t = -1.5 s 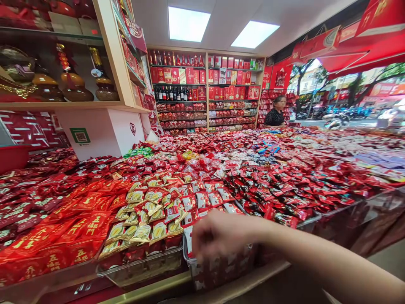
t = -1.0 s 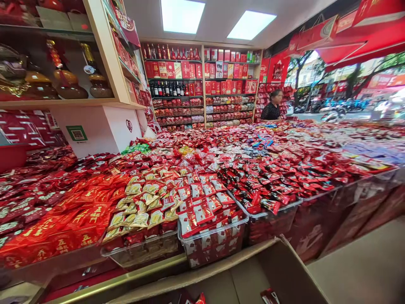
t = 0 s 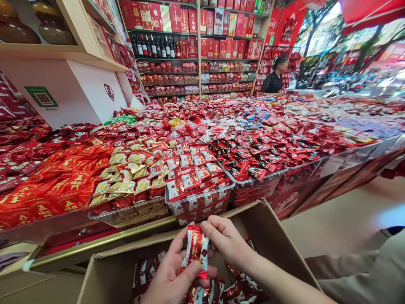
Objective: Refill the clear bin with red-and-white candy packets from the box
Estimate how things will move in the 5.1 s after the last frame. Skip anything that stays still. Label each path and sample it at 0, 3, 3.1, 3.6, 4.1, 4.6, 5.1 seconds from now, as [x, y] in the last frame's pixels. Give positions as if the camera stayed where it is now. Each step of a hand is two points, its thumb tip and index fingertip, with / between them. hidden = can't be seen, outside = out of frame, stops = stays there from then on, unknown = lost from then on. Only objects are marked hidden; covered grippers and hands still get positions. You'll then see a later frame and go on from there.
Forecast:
red-and-white candy packet: hidden hidden hidden hidden [198, 264] [197, 243] [193, 235]

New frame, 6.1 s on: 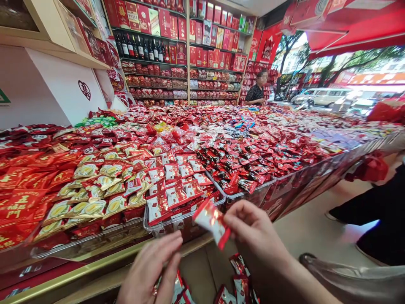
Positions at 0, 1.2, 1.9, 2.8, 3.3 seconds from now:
red-and-white candy packet: [213, 222] [208, 186] [210, 189] stops
left hand: [180, 251]/[187, 233] [208, 203]/[208, 189] [219, 217]/[211, 187] outside/[159, 300] [173, 300]/[178, 278]
right hand: [222, 218]/[226, 223] [216, 186]/[211, 188] [215, 186]/[208, 185] outside [193, 287]/[200, 290]

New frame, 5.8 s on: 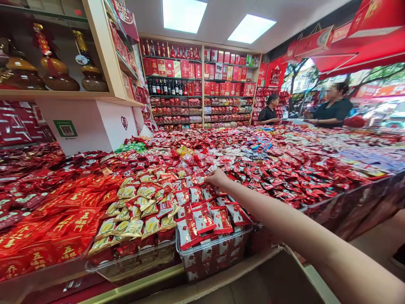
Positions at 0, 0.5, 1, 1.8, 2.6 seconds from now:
right hand: [204, 178]/[205, 183] [205, 180]/[207, 182] outside outside [232, 288]/outside

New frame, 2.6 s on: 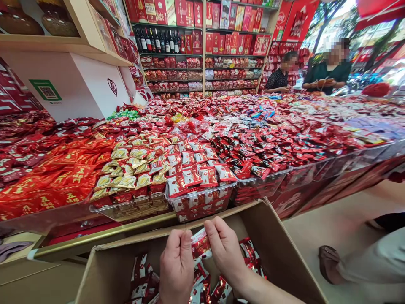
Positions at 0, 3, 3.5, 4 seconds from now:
right hand: [207, 223]/[212, 239] [192, 191]/[190, 194] unknown

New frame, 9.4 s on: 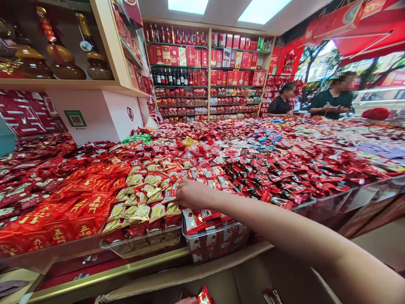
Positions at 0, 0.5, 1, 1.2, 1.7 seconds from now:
red-and-white candy packet: hidden hidden hidden outside [234, 289]
right hand: [181, 200]/[182, 202] [210, 218]/[203, 223] outside [221, 283]/outside [240, 260]/[248, 288]

